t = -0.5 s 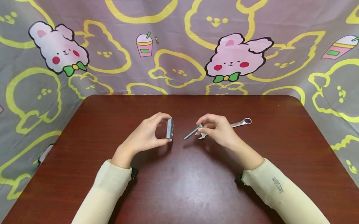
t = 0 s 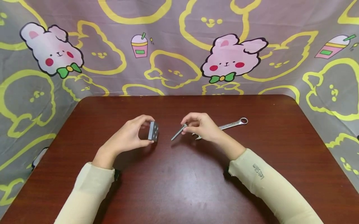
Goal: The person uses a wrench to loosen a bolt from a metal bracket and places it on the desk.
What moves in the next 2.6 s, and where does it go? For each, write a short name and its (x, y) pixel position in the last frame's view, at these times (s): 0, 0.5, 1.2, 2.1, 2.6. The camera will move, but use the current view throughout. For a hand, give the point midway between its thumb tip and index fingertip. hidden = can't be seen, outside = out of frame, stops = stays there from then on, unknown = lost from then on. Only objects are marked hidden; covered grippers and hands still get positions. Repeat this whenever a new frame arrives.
gray square metal bracket with holes: (154, 131) (144, 132) (143, 134) (139, 135) (136, 137)
long silver bolt: (179, 133) (170, 132) (166, 133) stops
left hand: (152, 132) (143, 132) (142, 133) (135, 134) (130, 138)
right hand: (182, 128) (173, 126) (169, 128) (172, 131) (172, 132)

